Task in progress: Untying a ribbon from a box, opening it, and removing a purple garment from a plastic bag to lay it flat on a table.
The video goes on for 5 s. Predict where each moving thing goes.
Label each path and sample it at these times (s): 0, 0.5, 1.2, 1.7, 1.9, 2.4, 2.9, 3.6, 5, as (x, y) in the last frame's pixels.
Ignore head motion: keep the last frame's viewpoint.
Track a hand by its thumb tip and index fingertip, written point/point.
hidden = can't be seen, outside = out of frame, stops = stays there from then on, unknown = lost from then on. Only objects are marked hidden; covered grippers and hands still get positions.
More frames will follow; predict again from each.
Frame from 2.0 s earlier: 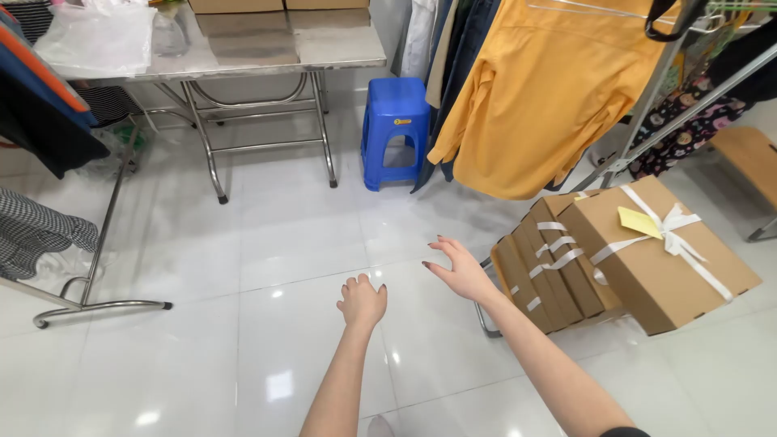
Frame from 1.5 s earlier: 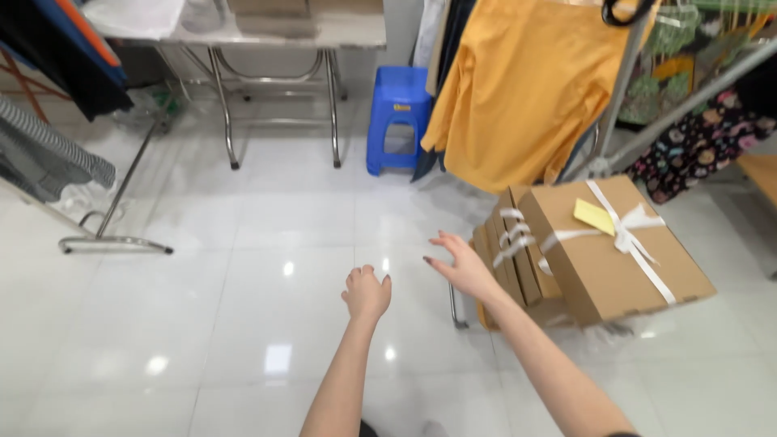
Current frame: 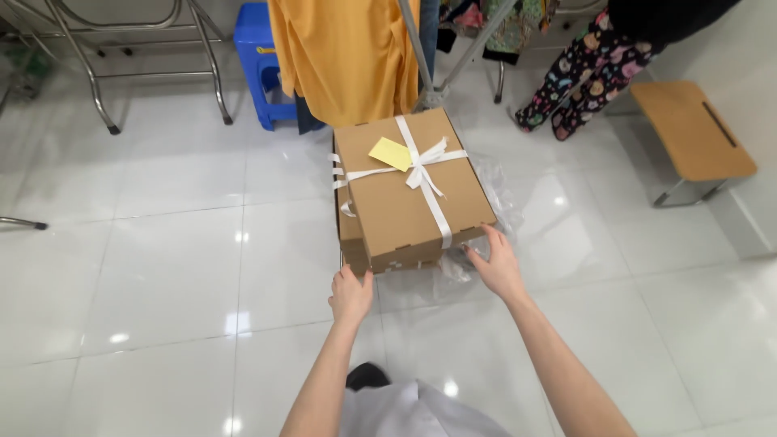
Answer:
brown cardboard box: (413, 186) (413, 186) (413, 183) (420, 184) (422, 186) (419, 210) (337, 271) (226, 302) (12, 218)
white ribbon: (419, 165) (419, 165) (419, 165) (423, 162) (424, 163) (419, 180) (335, 243) (217, 275) (1, 193)
yellow paper note: (391, 154) (391, 154) (392, 158) (395, 155) (394, 157) (386, 172) (298, 229) (176, 268) outside
left hand: (366, 270)/(350, 269) (378, 235)/(359, 241) (383, 221)/(372, 240) (387, 213)/(374, 228) (390, 226)/(377, 236) (354, 276)/(353, 271) (235, 370)/(239, 358) outside/(106, 430) outside
right hand: (466, 248)/(481, 226) (477, 206)/(501, 193) (468, 180)/(476, 191) (482, 187)/(484, 190) (491, 188)/(492, 189) (493, 232)/(488, 235) (396, 322)/(415, 306) (282, 334)/(310, 313) outside/(30, 239)

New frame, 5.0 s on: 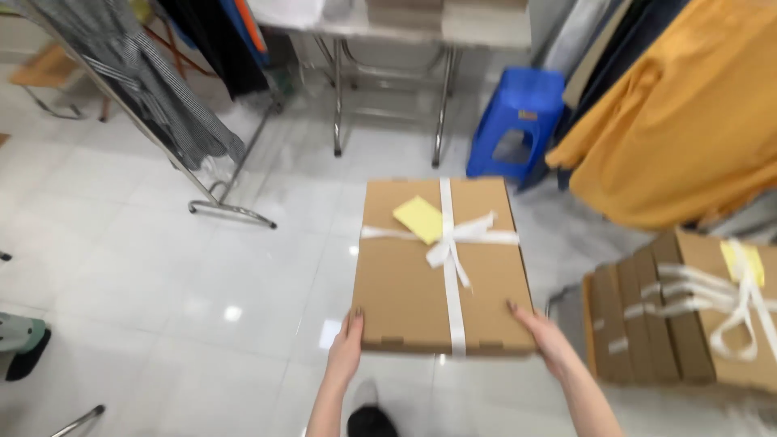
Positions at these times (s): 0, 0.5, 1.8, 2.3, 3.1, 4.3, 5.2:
brown cardboard box: (442, 262) (382, 164) outside outside outside outside outside
white ribbon: (448, 239) (394, 145) outside outside outside outside outside
yellow paper note: (419, 220) (372, 125) outside outside outside outside outside
left hand: (358, 312)/(357, 307) (296, 173)/(309, 181) outside/(329, 8) outside/(352, 12) outside outside outside
right hand: (512, 307)/(507, 305) (422, 193)/(426, 203) outside/(408, 5) outside outside outside outside

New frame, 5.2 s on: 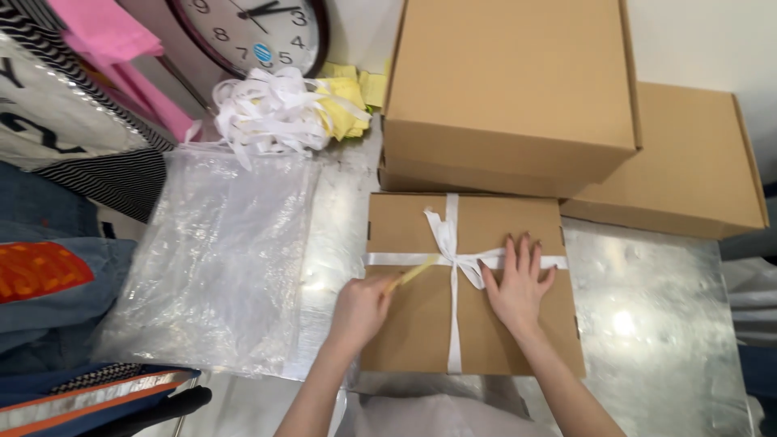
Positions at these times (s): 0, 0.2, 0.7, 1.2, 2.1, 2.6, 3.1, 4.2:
yellow paper note: (413, 273) (347, 227) (322, 65) (339, 86) stops
left hand: (388, 293)/(400, 282) (330, 238)/(335, 240) (319, 91)/(317, 66) (363, 188)/(351, 174) (387, 261)/(358, 238) (433, 217)/(413, 216) (414, 207)/(414, 212) (466, 291)/(458, 293)
right hand: (482, 266)/(509, 239) (481, 265)/(506, 239) (479, 260)/(499, 234) (478, 254)/(498, 230) (523, 281)/(559, 264) (470, 262)/(476, 245) (492, 256)/(492, 258) (458, 236)/(470, 236)

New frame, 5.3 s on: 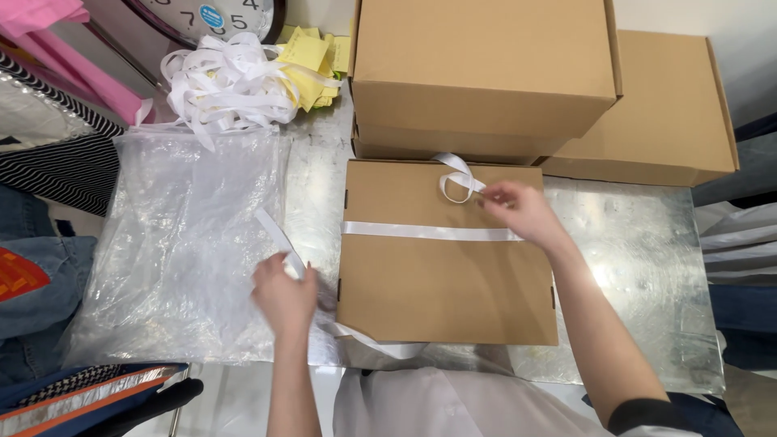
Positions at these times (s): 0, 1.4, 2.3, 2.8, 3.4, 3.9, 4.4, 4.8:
white ribbon: (431, 231) (465, 206) (415, 197) (466, 189) (438, 214) (400, 191) (424, 200) (424, 198)
left hand: (309, 266)/(286, 257) (365, 229)/(362, 242) (468, 212)/(482, 219) (466, 197)/(465, 229) (419, 175)/(431, 205) (473, 200)/(488, 206) (438, 179)/(433, 215) (433, 176)/(459, 199)
right hand: (484, 209)/(481, 193) (574, 196)/(560, 208) (422, 164)/(418, 200) (474, 163)/(456, 172) (531, 213)/(528, 232) (404, 172)/(407, 191) (495, 256)/(490, 245) (505, 199)/(509, 225)

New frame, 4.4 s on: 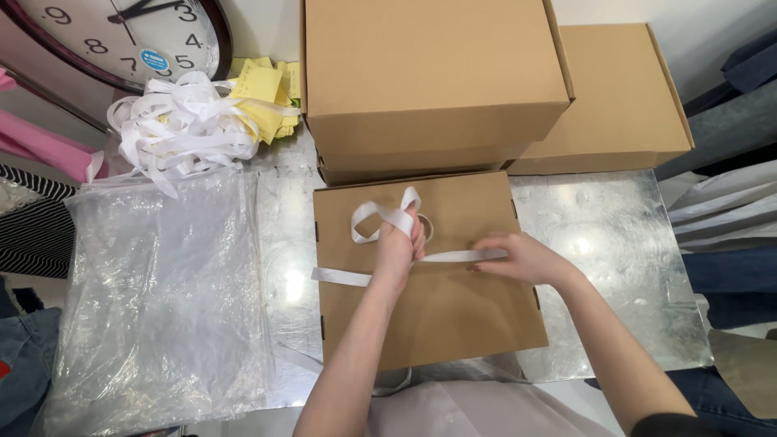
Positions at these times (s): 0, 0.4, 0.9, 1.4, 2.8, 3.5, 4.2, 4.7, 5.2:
brown cardboard box: (427, 269) (427, 269) (427, 269) (427, 269) (427, 269) (423, 271) (454, 247) (450, 269) (438, 262)
white ribbon: (398, 231) (398, 229) (394, 240) (384, 230) (250, 258) (241, 270) stops
left hand: (411, 201)/(411, 239) (405, 199)/(434, 219) (387, 205)/(399, 241) (404, 223)/(411, 241) (279, 282)/(242, 268) (327, 224)/(321, 238) (245, 283)/(273, 235) (302, 338)/(317, 302) (347, 338)/(335, 319)
right hand: (478, 270)/(472, 259) (479, 217)/(486, 242) (423, 221)/(407, 189) (381, 288)/(368, 264) (327, 263)/(310, 261) (476, 214)/(496, 210) (650, 249)/(597, 202) (609, 283)/(595, 259) (532, 310)/(542, 279)

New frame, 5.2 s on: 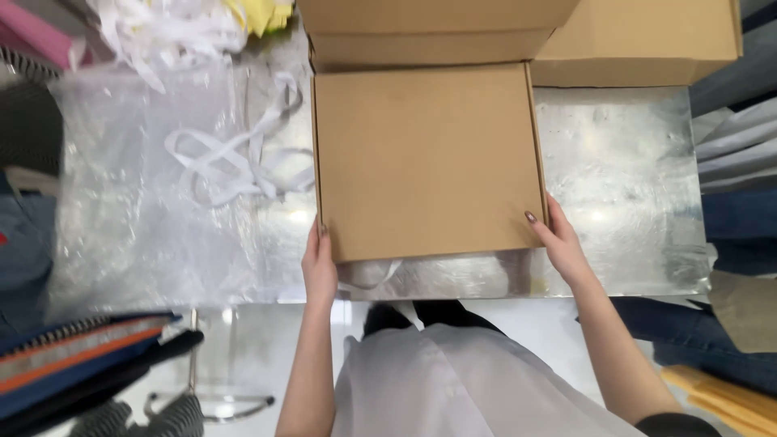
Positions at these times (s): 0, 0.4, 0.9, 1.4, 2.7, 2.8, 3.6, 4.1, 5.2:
brown cardboard box: (429, 161) (422, 165) (415, 183) (427, 204) (434, 147) (438, 153) (432, 159) stops
left hand: (328, 229)/(319, 214) (328, 240)/(323, 231) (314, 251)/(309, 241) (330, 277)/(326, 313) (270, 34)/(271, 48) (267, 22)/(269, 39) (371, 162)/(347, 139) (386, 171)/(366, 175) (386, 165)/(360, 172)
right hand: (522, 213)/(538, 187) (512, 230)/(524, 227) (513, 242)/(522, 238) (515, 269)/(540, 274) (621, 28)/(618, 45) (631, 13)/(624, 44) (476, 159)/(509, 131) (464, 156)/(502, 154) (465, 164)/(495, 162)

